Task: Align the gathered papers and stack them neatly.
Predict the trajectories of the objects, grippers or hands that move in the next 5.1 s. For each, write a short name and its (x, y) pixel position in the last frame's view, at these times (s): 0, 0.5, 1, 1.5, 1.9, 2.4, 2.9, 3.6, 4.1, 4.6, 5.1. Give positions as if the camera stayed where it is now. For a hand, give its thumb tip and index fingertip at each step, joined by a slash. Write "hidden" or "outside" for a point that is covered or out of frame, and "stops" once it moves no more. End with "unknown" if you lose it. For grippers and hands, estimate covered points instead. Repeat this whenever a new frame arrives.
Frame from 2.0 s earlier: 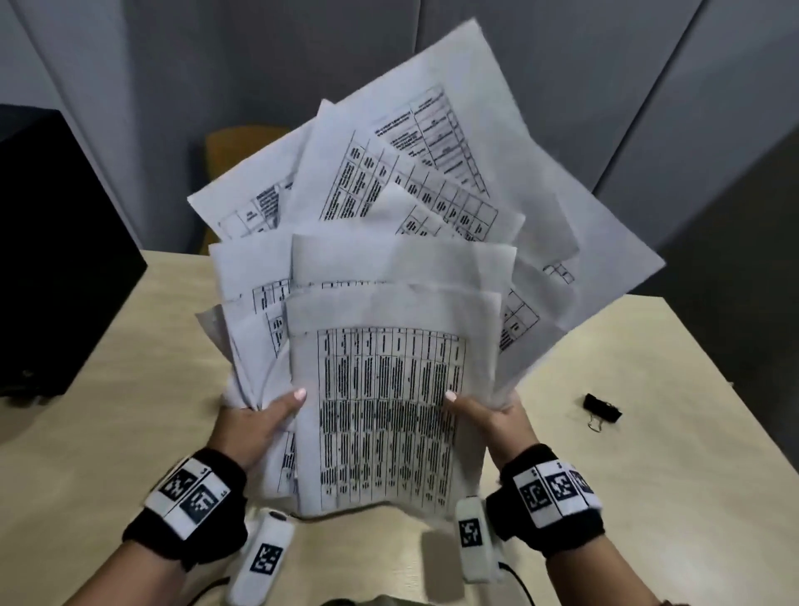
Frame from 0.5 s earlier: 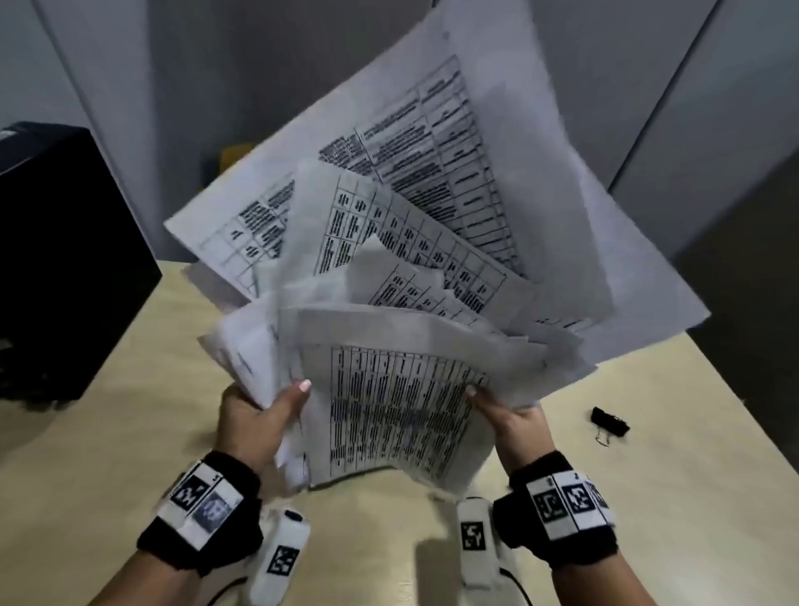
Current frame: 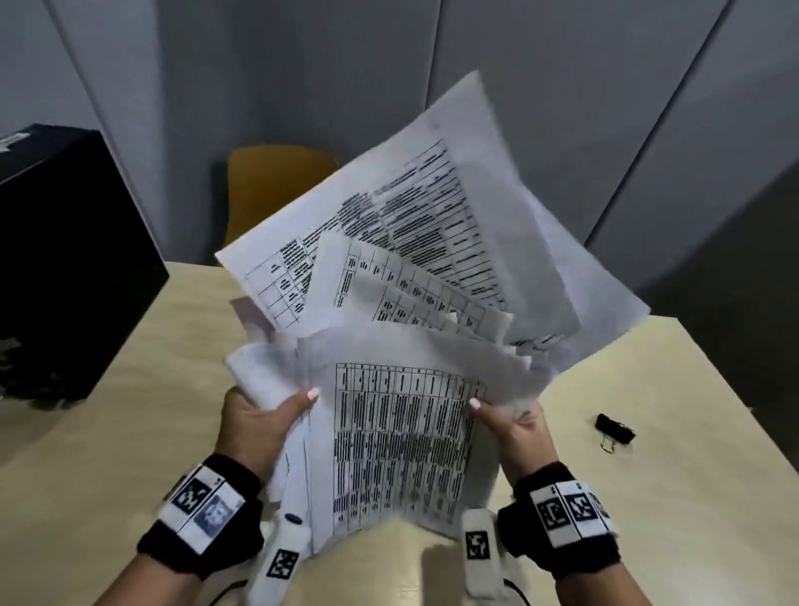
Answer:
stack of printed papers: (399, 344) (409, 319) (408, 328) (404, 346) (404, 358) (402, 366) (402, 370) (402, 344) (407, 365) (402, 358) (387, 354)
left hand: (319, 388)/(301, 391) (314, 385)/(303, 373) (239, 289)/(217, 236) (244, 355)/(240, 360) (276, 412)/(281, 375) (273, 395)/(251, 336) (338, 391)/(327, 377) (310, 385)/(305, 364) (323, 388)/(316, 375) (338, 406)/(323, 376) (305, 379)/(307, 359)
right hand: (472, 403)/(472, 416) (459, 409)/(471, 390) (466, 399)/(472, 385) (469, 403)/(469, 402) (467, 398)/(471, 407) (480, 414)/(470, 411) (465, 400)/(464, 411) (475, 416)/(469, 401) (450, 401)/(452, 392) (437, 419)/(454, 385) (481, 360)/(513, 316)

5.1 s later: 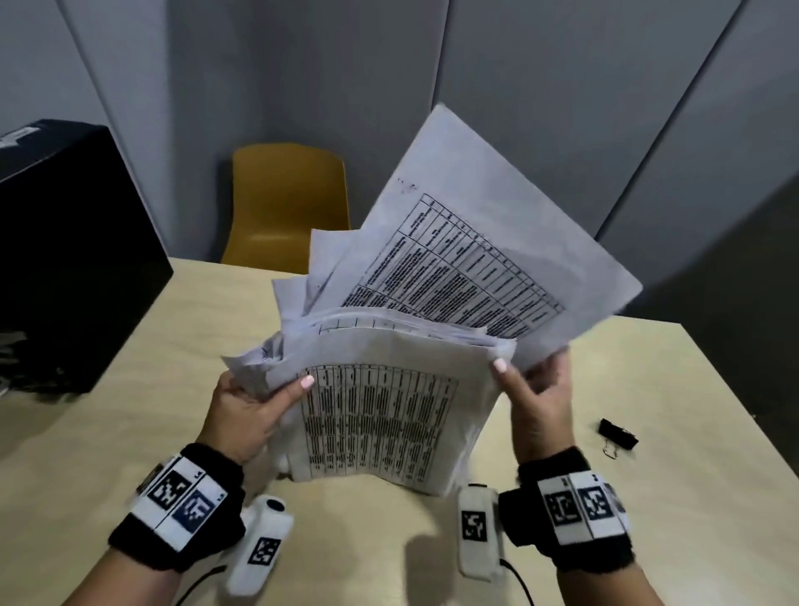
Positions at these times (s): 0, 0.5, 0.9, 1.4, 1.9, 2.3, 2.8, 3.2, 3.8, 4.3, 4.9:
stack of printed papers: (393, 356) (378, 364) (369, 382) (373, 376) (390, 345) (383, 355) (383, 379) (379, 381) (373, 386) (375, 393) (380, 403)
left hand: (310, 379)/(313, 360) (307, 417)/(313, 366) (316, 406)/(324, 362) (308, 380)/(304, 375) (312, 360)/(312, 364) (313, 375)/(310, 359) (324, 401)/(294, 327) (334, 399)/(294, 325) (327, 399)/(277, 314) (320, 373)/(324, 356) (324, 391)/(316, 358)
right hand: (487, 365)/(520, 320) (495, 253)/(503, 187) (448, 256)/(432, 278) (455, 356)/(563, 277) (454, 372)/(470, 345) (450, 387)/(464, 364) (441, 404)/(476, 345) (433, 394)/(467, 342) (434, 397)/(472, 332) (426, 395)/(432, 376) (434, 405)/(454, 373)

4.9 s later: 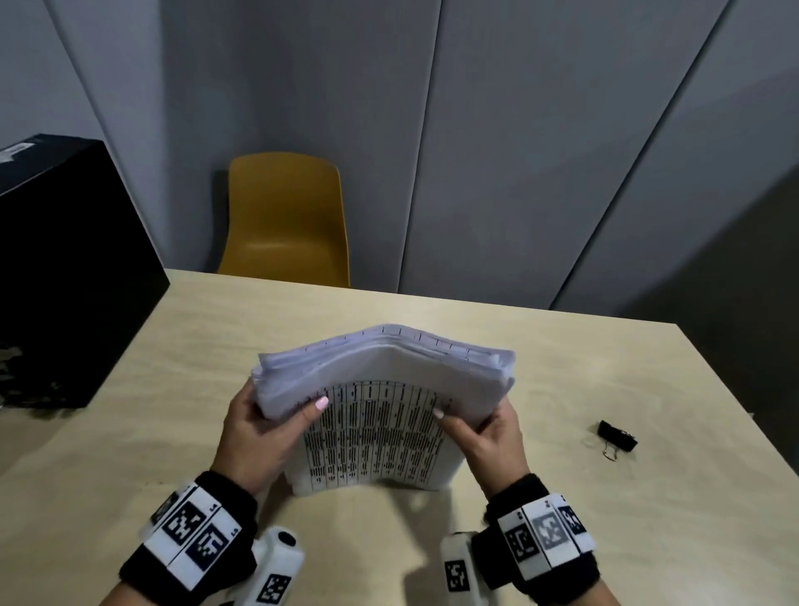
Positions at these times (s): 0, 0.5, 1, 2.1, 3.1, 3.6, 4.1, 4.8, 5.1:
left hand: (322, 402)/(313, 368) (313, 381)/(296, 321) (327, 411)/(280, 331) (272, 341)/(275, 324) (319, 370)/(313, 345) (302, 372)/(314, 326) (299, 365)/(320, 322) (334, 416)/(333, 401) (342, 419)/(334, 410)
right hand: (433, 412)/(451, 380) (448, 390)/(472, 330) (437, 405)/(471, 341) (482, 337)/(474, 340) (434, 393)/(438, 385) (448, 388)/(450, 335) (446, 379)/(445, 324) (419, 427)/(422, 421) (418, 432)/(423, 422)

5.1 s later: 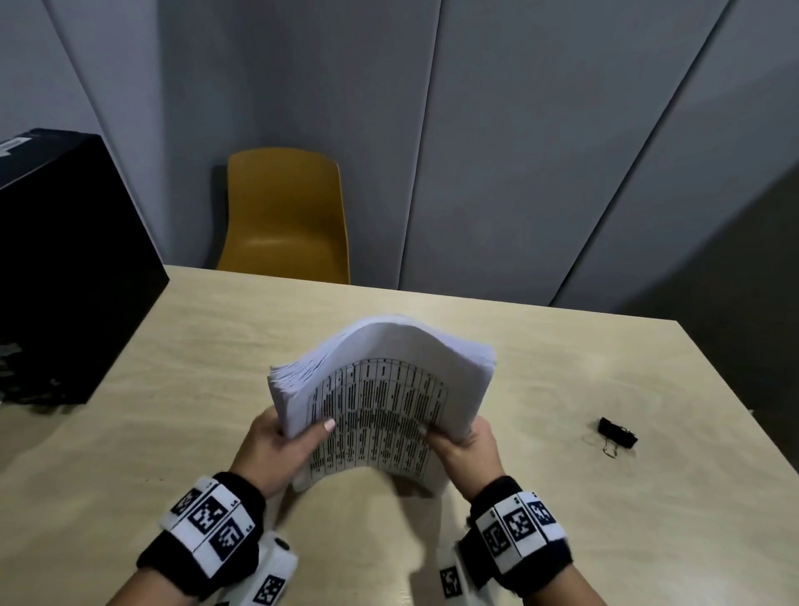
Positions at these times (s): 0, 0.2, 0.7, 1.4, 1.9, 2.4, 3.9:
stack of printed papers: (378, 402) (382, 419) (371, 382) (380, 419) (381, 412) (378, 421) (375, 404)
left hand: (342, 416)/(334, 407) (326, 425)/(321, 443) (294, 407)/(311, 381) (296, 427)/(293, 408) (299, 413)/(251, 334) (288, 402)/(253, 348) (271, 348)/(279, 383)
right hand: (418, 429)/(423, 418) (419, 448)/(427, 424) (454, 407)/(452, 402) (456, 429)/(463, 401) (455, 420)/(482, 381) (451, 419)/(471, 394) (477, 375)/(483, 375)

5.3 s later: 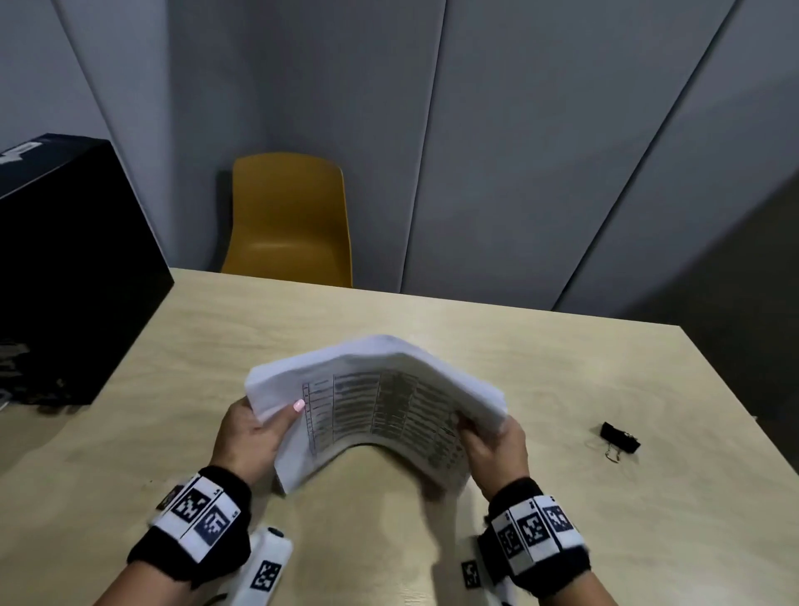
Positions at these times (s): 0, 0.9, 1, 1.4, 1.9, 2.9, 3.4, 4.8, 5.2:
stack of printed papers: (378, 397) (373, 407) (372, 413) (364, 414) (407, 395) (389, 398) (384, 400) (388, 409) (386, 413)
left hand: (301, 401)/(300, 395) (299, 431)/(289, 425) (308, 447)/(297, 437) (306, 445)/(305, 429) (277, 423)/(287, 387) (319, 388)/(291, 337) (287, 363)/(307, 314) (338, 449)/(328, 393) (346, 439)/(329, 411)
right hand: (457, 423)/(457, 408) (440, 449)/(447, 429) (434, 463)/(440, 444) (455, 425)/(517, 393) (448, 422)/(460, 410) (440, 395)/(480, 347) (472, 385)/(465, 329) (438, 427)/(436, 411) (426, 455)/(424, 440)

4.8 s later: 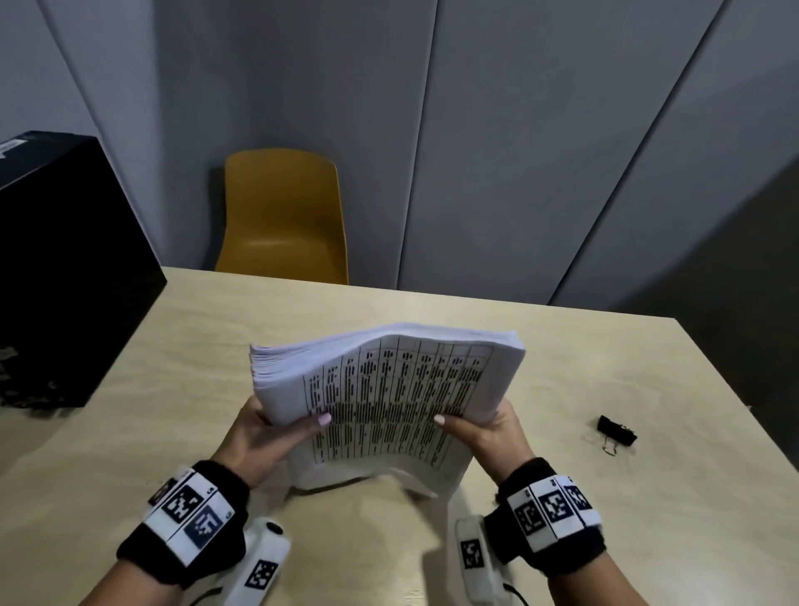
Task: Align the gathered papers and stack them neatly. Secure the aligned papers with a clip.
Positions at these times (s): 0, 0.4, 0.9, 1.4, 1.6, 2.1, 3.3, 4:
stack of printed papers: (385, 407) (383, 411) (387, 483) (381, 490) (379, 489) (383, 491) (393, 492) (395, 499)
black binder clip: (615, 431) (615, 431) (615, 431) (616, 417) (614, 413) (457, 439) (444, 387) (411, 392)
left hand: (335, 449)/(324, 392) (343, 438)/(326, 410) (350, 489)/(337, 477) (343, 492)/(334, 475) (344, 496)/(332, 479) (347, 489)/(337, 475) (351, 488)/(342, 485) (349, 496)/(338, 500)
right hand: (435, 424)/(433, 408) (424, 452)/(422, 437) (443, 497)/(448, 489) (622, 415)/(590, 423) (622, 420)/(601, 418) (458, 451)/(460, 463) (454, 401)/(460, 373) (423, 399)/(413, 370)

